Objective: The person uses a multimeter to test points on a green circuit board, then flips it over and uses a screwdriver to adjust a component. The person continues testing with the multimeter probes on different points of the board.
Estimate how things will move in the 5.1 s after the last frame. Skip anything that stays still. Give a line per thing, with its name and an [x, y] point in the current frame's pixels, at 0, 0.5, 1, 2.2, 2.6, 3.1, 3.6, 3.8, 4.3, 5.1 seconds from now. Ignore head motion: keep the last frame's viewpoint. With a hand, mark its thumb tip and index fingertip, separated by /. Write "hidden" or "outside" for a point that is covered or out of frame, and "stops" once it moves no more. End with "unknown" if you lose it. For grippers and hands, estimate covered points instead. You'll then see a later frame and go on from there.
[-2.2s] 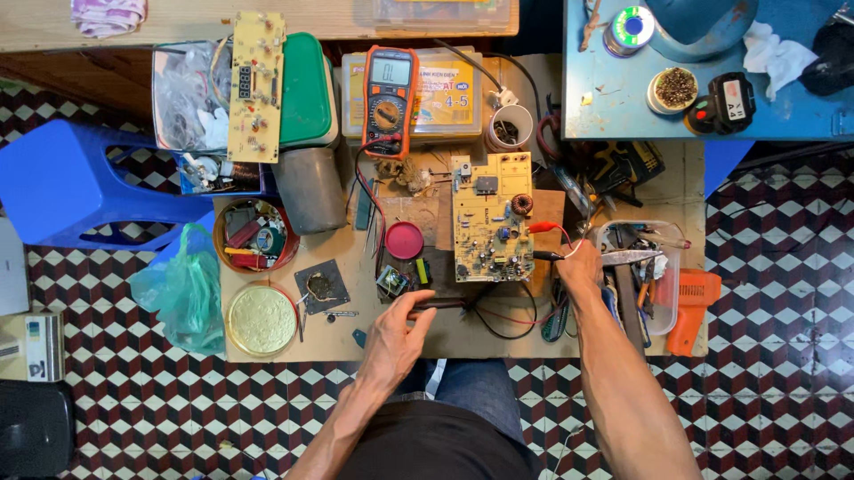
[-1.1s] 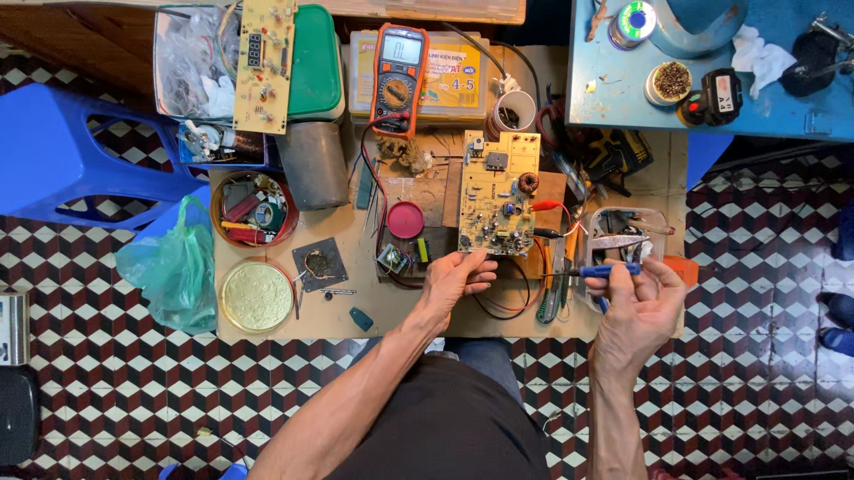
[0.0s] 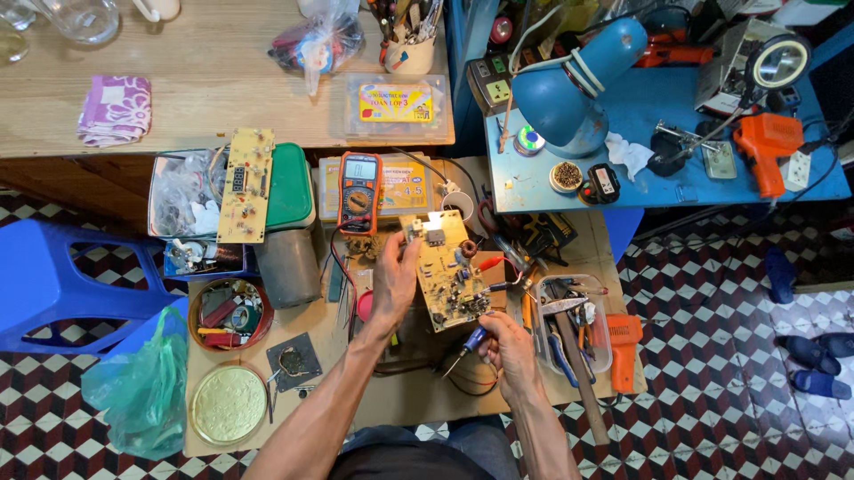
green and yellow circuit board: [447, 269] [432, 248] [455, 218] [438, 198] [437, 199] [436, 207] [431, 216] [430, 218] [430, 226] [433, 229]
blue-handled screwdriver: [466, 349] [462, 286] [475, 241] [497, 193] [498, 199] [497, 204] [491, 211] [490, 213] [492, 226] [494, 232]
left hand: [418, 238]/[416, 234] [392, 245]/[416, 233] [410, 226]/[471, 200] [393, 184]/[434, 199] [391, 185]/[431, 202] [394, 193]/[435, 186] [391, 203]/[431, 195] [392, 206]/[428, 196] [393, 215]/[428, 204] [397, 219]/[429, 208]
right hand: [485, 317]/[480, 320] [478, 255]/[480, 264] [495, 220]/[494, 226] [517, 208]/[517, 198] [515, 218]/[515, 209] [510, 220]/[507, 204] [505, 229]/[500, 210] [503, 230]/[499, 212] [498, 238]/[499, 220] [498, 238]/[503, 231]

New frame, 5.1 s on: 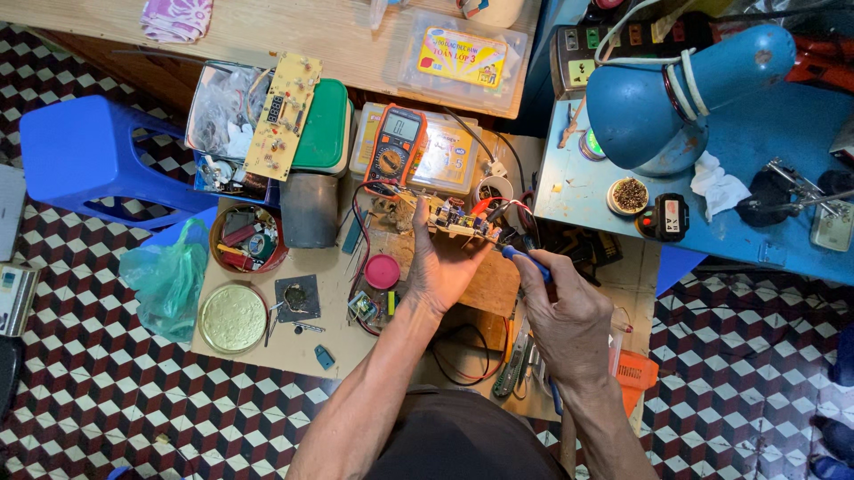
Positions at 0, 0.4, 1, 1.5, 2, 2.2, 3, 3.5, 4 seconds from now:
green and yellow circuit board: [462, 220] [460, 226] [462, 228] [461, 229] [465, 229] [464, 230] [467, 232] stops
blue-handled screwdriver: [518, 257] [511, 260] [513, 270] [514, 269] [514, 269] [514, 270] [520, 272] [516, 278] [519, 282]
right hand: [519, 266]/[529, 258] [518, 285]/[518, 267] [520, 283]/[529, 275] [526, 279]/[533, 282] [519, 288]/[523, 273] [524, 281]/[534, 288] [521, 284]/[533, 278] [525, 282]/[541, 305] [533, 281]/[548, 314]

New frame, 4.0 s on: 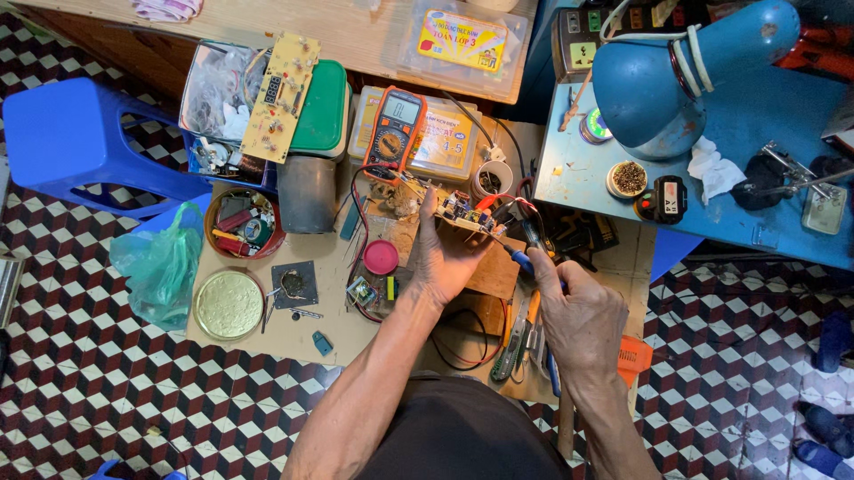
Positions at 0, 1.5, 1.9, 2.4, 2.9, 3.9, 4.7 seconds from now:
left hand: [428, 198]/[467, 192] [432, 200]/[473, 196] [433, 201]/[472, 195] [436, 203]/[475, 206] [431, 205]/[473, 210] [428, 204]/[473, 202] [428, 204]/[471, 202]
right hand: [535, 257]/[549, 291] [540, 252]/[559, 308] [534, 261]/[554, 288] [526, 270]/[543, 262] [526, 277]/[540, 260] [527, 264]/[546, 300] [525, 267]/[542, 269]

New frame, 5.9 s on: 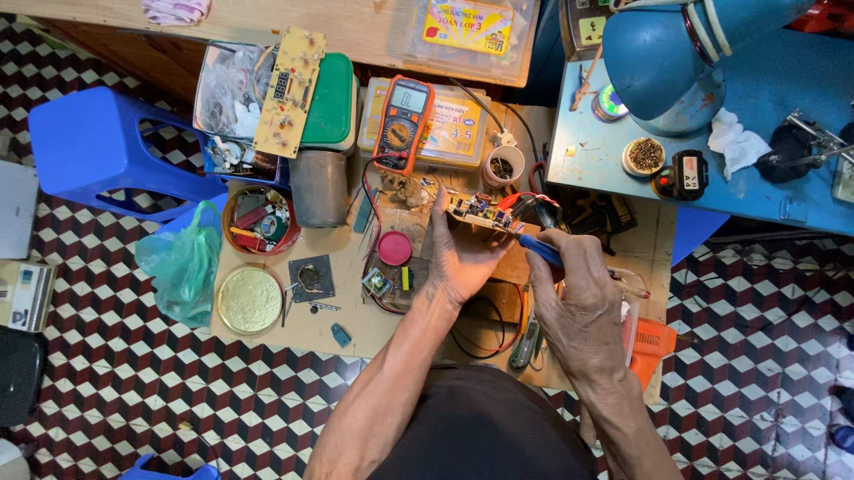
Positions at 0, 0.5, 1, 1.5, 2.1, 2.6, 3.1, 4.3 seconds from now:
right hand: [530, 257]/[542, 235] [524, 251]/[536, 227] [525, 248]/[535, 228] [522, 248]/[537, 233] [525, 246]/[550, 266] [525, 247]/[550, 283] [528, 246]/[553, 290] [527, 246]/[553, 293]

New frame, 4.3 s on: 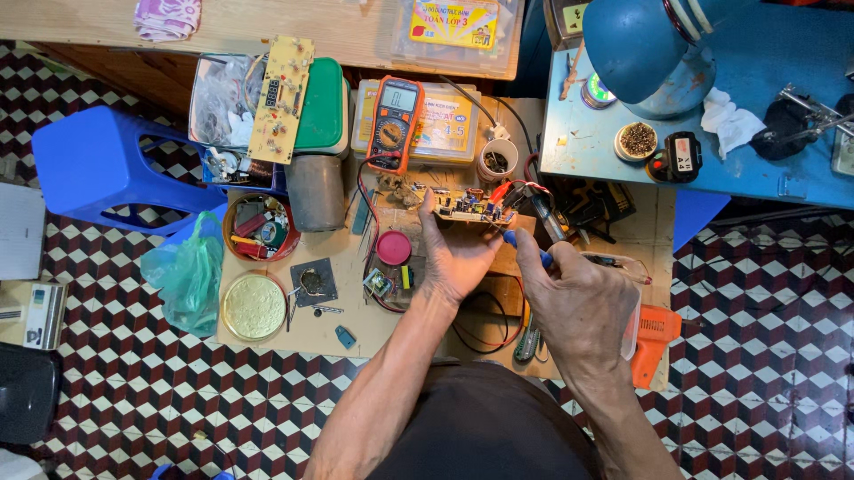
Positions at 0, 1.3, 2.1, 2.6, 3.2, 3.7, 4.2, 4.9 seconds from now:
green and yellow circuit board: [472, 208] [500, 216] [480, 237] [480, 237] [480, 237] [480, 237] [480, 237] [484, 229]
blue-handled screwdriver: [518, 241] [560, 292] [551, 281] stops
red multimeter probe: hidden hidden [525, 304] [506, 316] [484, 329] [533, 374] [593, 374] [518, 244]
black multimeter probe: hidden hidden hidden hidden hidden hidden [387, 321] [417, 244]
left hand: [425, 196]/[471, 195] [493, 280]/[461, 196] [430, 246]/[390, 203] [410, 343]/[405, 337] [452, 342]/[449, 320] [450, 326]/[453, 322] [377, 321]/[376, 306] [431, 242]/[431, 237]
right hand: [521, 240]/[549, 286] [573, 289]/[579, 299] [550, 294]/[553, 301] [475, 299]/[479, 288] [474, 344]/[484, 341] [531, 381]/[532, 355] [555, 368]/[574, 367] [494, 235]/[512, 226]

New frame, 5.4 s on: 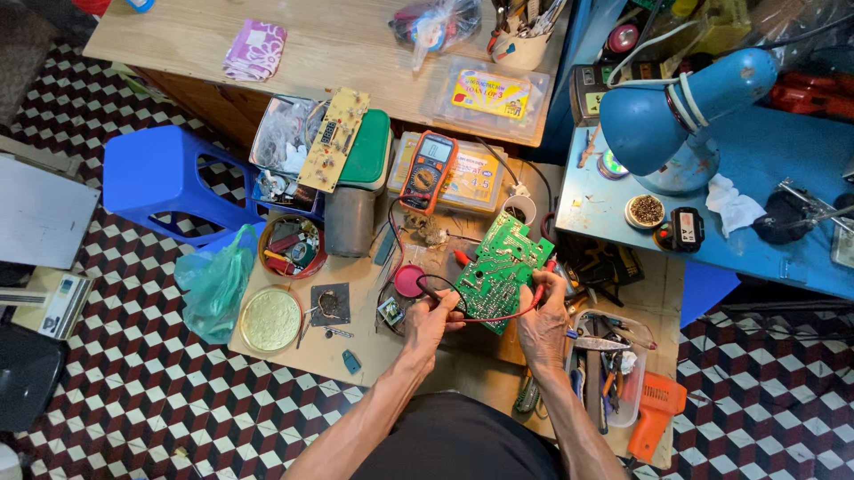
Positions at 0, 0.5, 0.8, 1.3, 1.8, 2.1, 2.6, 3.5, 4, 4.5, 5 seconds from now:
green and yellow circuit board: [502, 271] [499, 253] [499, 248] [498, 249] [475, 266] stops
red multimeter probe: [543, 283] [544, 267] [517, 286] [510, 287] [497, 306] [500, 293] [501, 303] [516, 320] [512, 326] stops
black multimeter probe: [431, 295] [447, 291] [461, 293] [457, 258] [437, 279] [429, 291] [405, 306] [438, 314] stops
left hand: [457, 287]/[458, 285] [467, 286]/[467, 283] [478, 300]/[478, 297] [470, 261]/[457, 269] [452, 290]/[449, 292] [441, 287]/[438, 282] [424, 302]/[426, 287] [455, 312]/[454, 304] [454, 316]/[453, 309] stops
right hand: [523, 282]/[538, 271] [532, 271]/[538, 256] [510, 297]/[517, 275] [501, 316]/[505, 290] [496, 329]/[494, 306] [498, 320]/[501, 290] [496, 314]/[500, 300] [496, 318]/[496, 306] [493, 327]/[494, 315] stops

